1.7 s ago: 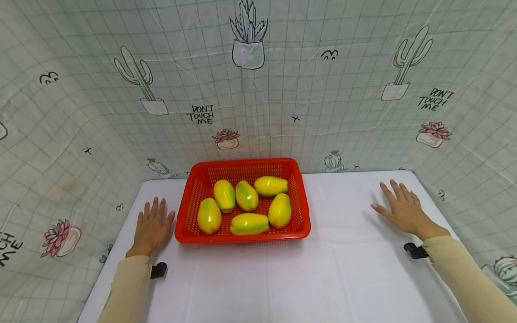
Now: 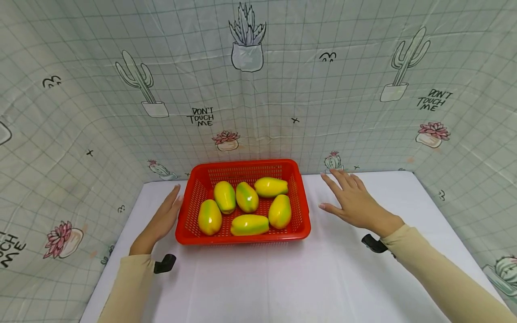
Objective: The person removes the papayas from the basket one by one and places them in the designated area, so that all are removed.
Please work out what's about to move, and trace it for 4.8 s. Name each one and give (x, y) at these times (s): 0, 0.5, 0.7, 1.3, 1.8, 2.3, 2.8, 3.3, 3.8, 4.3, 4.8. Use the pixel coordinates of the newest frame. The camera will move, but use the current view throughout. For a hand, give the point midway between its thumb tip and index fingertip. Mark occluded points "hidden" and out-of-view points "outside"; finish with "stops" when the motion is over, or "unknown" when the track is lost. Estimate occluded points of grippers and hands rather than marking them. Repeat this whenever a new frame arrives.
yellow-green papaya: (279, 212) (279, 212) (279, 212) (279, 212) (279, 212) (279, 212) (279, 212) (278, 213) (279, 214) (279, 202) (306, 184)
left hand: (185, 190) (190, 196) (188, 199) stops
right hand: (323, 190) (306, 193) (299, 195) (286, 199) (277, 202) (275, 206) (275, 210) (277, 213) (277, 215) (279, 202) (304, 186)

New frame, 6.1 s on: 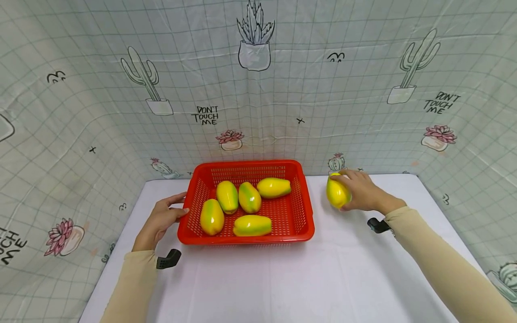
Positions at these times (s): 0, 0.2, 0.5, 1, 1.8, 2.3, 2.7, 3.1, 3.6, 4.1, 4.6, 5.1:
yellow-green papaya: (338, 191) (338, 191) (338, 191) (336, 191) (335, 190) (328, 187) stops
right hand: (336, 193) (336, 193) (335, 193) (333, 194) (333, 195) (331, 189) (327, 183) (315, 174) (296, 177) (273, 192) (261, 209) (255, 221)

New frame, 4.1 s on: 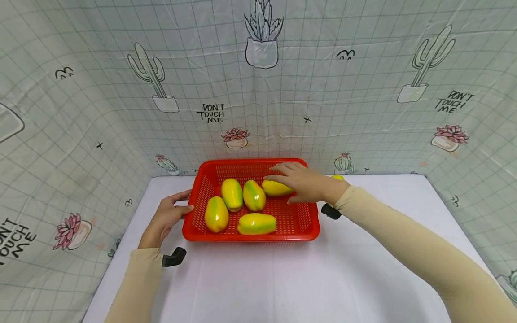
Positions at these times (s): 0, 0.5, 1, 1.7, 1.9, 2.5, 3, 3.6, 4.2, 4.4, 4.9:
yellow-green papaya: (257, 223) (257, 223) (257, 223) (256, 224) (262, 223) (273, 222) (282, 222) (278, 213) (289, 193) (301, 185) (340, 178)
right hand: (278, 191) (266, 208) (259, 220) (256, 226) (260, 226) (269, 223) (278, 218) (279, 212) (290, 192) (302, 185) (341, 177)

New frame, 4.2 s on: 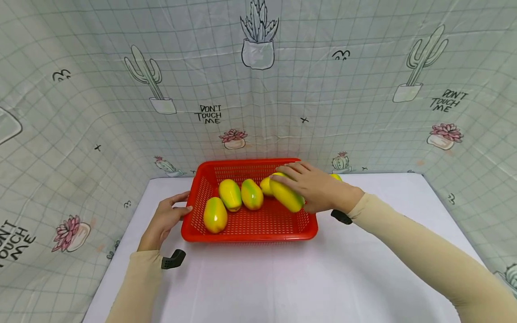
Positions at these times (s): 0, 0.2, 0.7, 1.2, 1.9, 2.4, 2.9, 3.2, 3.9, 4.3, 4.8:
yellow-green papaya: (287, 193) (299, 184) (337, 177) (358, 181) (359, 190) stops
right hand: (288, 192) (300, 185) (338, 177) (360, 180) (361, 189) (360, 189) (359, 189) (359, 189) (359, 188) (357, 182) (343, 177)

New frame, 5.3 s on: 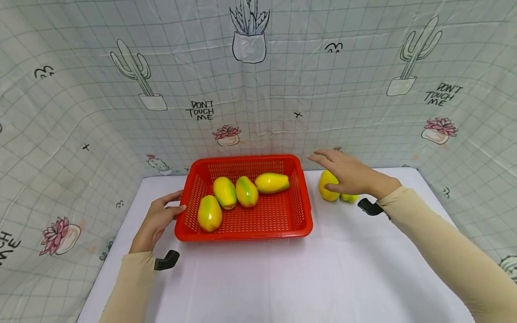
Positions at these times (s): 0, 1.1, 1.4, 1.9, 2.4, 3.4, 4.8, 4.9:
yellow-green papaya: (272, 183) (272, 183) (272, 183) (272, 183) (271, 183) (275, 196) (275, 205) (274, 204)
right hand: (318, 171) (283, 179) (277, 179) (273, 181) (273, 184) (277, 196) (274, 204) (274, 203)

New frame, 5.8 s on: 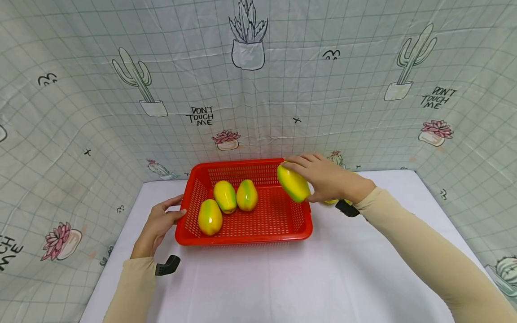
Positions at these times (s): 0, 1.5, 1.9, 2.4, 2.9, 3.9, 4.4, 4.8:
yellow-green papaya: (293, 182) (373, 184) (380, 189) (381, 191) (376, 193) (374, 191) (375, 191) (381, 192)
right hand: (294, 182) (373, 185) (380, 188) (379, 191) (376, 191) (375, 190) stops

